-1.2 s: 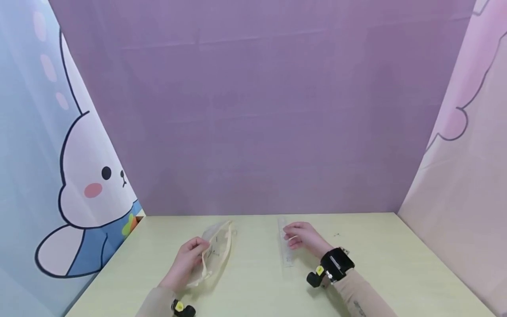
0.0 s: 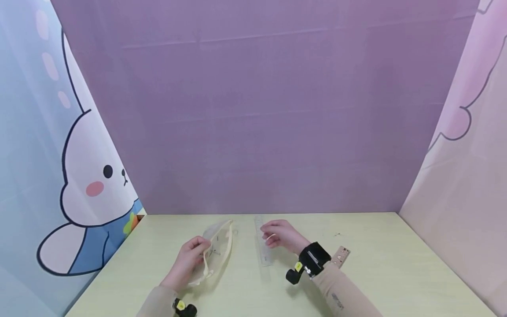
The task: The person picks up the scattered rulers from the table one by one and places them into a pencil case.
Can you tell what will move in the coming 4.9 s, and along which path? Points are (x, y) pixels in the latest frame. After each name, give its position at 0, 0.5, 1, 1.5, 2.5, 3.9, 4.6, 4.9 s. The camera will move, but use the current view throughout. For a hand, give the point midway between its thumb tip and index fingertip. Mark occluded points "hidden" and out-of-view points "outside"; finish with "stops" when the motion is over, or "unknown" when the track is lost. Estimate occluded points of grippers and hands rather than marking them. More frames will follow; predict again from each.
clear plastic ruler: (263, 242) (254, 244) (247, 247) (240, 249) (233, 249) (222, 250) (220, 250) hidden
right hand: (260, 231) (252, 235) (245, 238) (238, 241) (233, 239) (225, 243) stops

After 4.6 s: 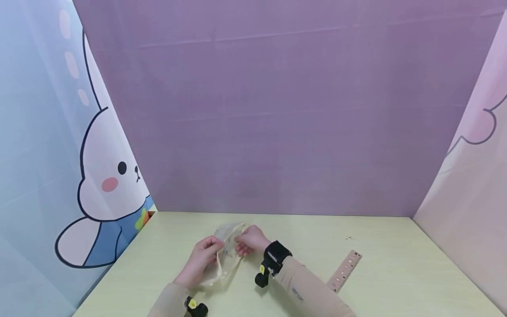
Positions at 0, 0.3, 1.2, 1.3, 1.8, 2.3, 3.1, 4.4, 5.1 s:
right hand: (234, 243) (237, 242) (308, 235) (314, 236) (336, 242) (353, 244) (354, 255) (342, 250) (338, 256)

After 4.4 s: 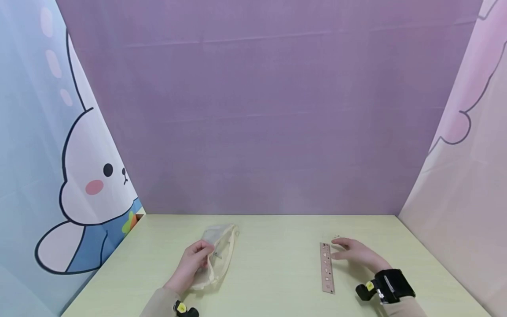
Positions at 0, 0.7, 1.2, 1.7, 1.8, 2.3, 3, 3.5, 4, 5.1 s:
pink patterned ruler: (326, 268) (327, 268) (327, 267) (327, 263) (327, 261) (327, 258) (328, 252) (321, 254) (314, 253) (299, 251)
right hand: (331, 249) (327, 255) (326, 256) (326, 249) (324, 247) (327, 241) (326, 241) (318, 244) (311, 243) (297, 241)

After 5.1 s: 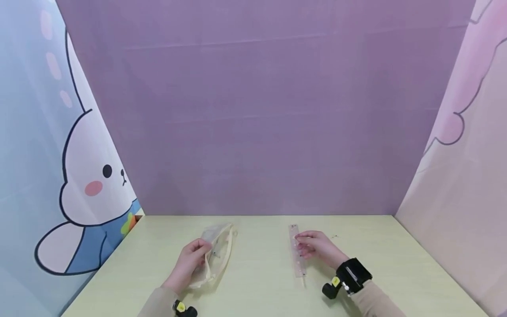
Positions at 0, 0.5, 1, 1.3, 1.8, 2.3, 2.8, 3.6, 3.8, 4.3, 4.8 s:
pink patterned ruler: (297, 251) (289, 251) (282, 252) (278, 252) (272, 251) (265, 250) (259, 250) (248, 252) (246, 252) (241, 252) (238, 253)
right hand: (295, 240) (287, 241) (280, 242) (276, 242) (269, 241) (263, 240) (258, 239) (248, 241) (246, 242) (241, 242) (238, 242)

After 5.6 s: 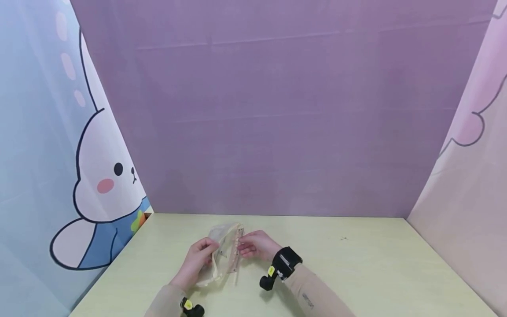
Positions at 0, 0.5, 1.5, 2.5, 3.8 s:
pink patterned ruler: (236, 251) (228, 250) (223, 253) hidden hidden
left hand: (216, 247) (215, 247) (216, 246) (220, 250) (230, 260)
right hand: (236, 243) (230, 242) (227, 247) (249, 243) (290, 239)

